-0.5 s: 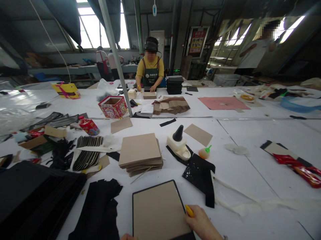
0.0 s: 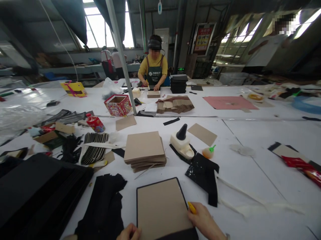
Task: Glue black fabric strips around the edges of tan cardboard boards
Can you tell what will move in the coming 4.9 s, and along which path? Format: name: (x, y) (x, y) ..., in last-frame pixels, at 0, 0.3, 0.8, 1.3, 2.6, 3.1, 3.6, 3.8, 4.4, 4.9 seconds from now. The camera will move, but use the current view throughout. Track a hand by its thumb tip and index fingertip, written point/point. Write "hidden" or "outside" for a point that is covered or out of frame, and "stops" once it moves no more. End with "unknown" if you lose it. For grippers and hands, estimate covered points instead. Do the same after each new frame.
yellow-handled glue brush: (192, 208) (193, 208) (191, 207) (208, 191) hidden hidden hidden (146, 214) (184, 205) (188, 190)
black fabric strip: hidden hidden hidden hidden hidden hidden (105, 226) (129, 221) (166, 208) (161, 199)
right hand: (192, 215)/(190, 217) (189, 213)/(189, 217) (190, 211)/(191, 217) (203, 178)/(205, 188) unknown

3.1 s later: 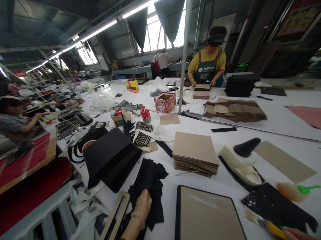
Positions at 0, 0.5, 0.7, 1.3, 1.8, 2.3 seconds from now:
yellow-handled glue brush: hidden hidden (208, 218) (264, 239) (255, 223) (239, 207)
black fabric strip: hidden (159, 202) (186, 213) (231, 226) (212, 211) (206, 198)
left hand: (146, 196)/(150, 198) (155, 199)/(160, 198) (175, 210)/(184, 209) outside/(229, 221) (193, 203)/(184, 207) (187, 188)/(182, 194)

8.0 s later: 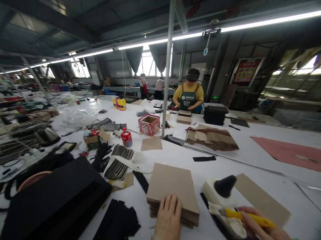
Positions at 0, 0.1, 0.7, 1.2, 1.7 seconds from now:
yellow-handled glue brush: hidden (217, 197) (165, 166) (197, 166) (234, 216)

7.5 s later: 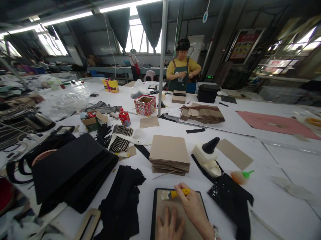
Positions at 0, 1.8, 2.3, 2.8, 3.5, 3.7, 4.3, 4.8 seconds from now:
yellow-handled glue brush: (177, 193) hidden hidden hidden (180, 192) (184, 191) (203, 196) (211, 207)
black fabric strip: hidden hidden hidden (134, 198) (167, 198) (168, 197) (184, 199) (194, 202)
thin black fabric scrap: hidden hidden hidden hidden hidden hidden (153, 190) (143, 175)
left hand: (179, 230)/(185, 219) (122, 192)/(120, 192) (124, 187)/(122, 188) (131, 192)/(134, 192) (158, 206)/(160, 213) (159, 204)/(160, 209) (150, 188)/(148, 193) (176, 209)/(175, 187)

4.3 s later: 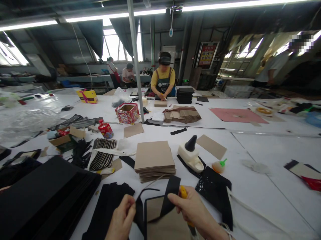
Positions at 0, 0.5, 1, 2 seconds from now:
yellow-handled glue brush: (184, 195) (191, 205) (207, 209) (192, 198)
black fabric strip: (167, 205) (176, 204) (180, 226) (168, 202)
thin black fabric scrap: (139, 203) (128, 189) (119, 179) (119, 179)
left hand: (134, 203)/(133, 209) (160, 218)/(160, 194) outside (151, 201)/(148, 210)
right hand: (168, 195)/(176, 201) (175, 205)/(181, 220) (195, 213)/(202, 215) (187, 197)/(192, 204)

